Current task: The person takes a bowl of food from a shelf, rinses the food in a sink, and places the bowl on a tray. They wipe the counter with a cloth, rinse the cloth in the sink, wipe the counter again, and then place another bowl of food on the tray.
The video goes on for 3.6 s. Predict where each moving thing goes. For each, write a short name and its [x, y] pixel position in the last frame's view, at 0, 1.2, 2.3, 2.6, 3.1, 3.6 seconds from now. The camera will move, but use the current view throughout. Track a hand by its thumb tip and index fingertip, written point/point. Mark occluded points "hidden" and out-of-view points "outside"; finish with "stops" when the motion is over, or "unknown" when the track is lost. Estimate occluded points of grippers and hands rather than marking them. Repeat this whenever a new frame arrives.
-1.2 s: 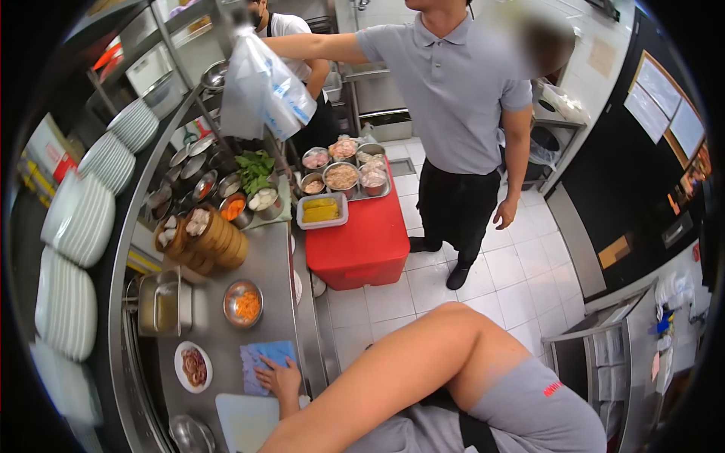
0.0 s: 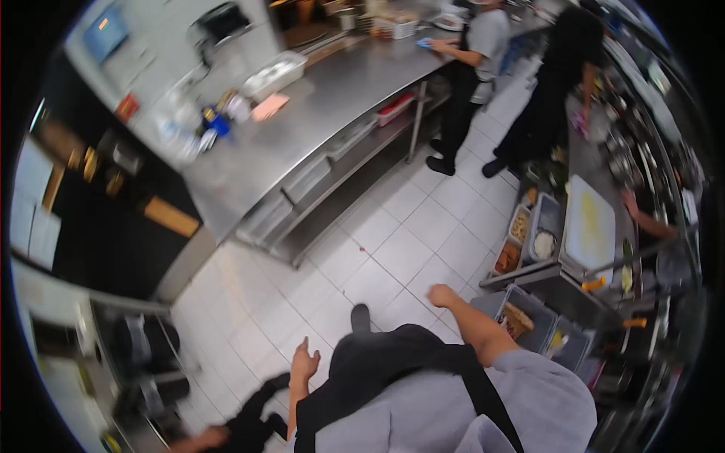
left hand: [317, 350]/[303, 334] [500, 113]/[506, 99] [504, 38]/[495, 29] [506, 39]/[505, 35] [529, 46]/[531, 45] [531, 40]/[529, 40]
right hand: [426, 295]/[431, 295] [515, 173]/[515, 177] [542, 50]/[541, 48] [538, 50]/[542, 52] [536, 44]/[540, 51] [545, 32]/[549, 36]

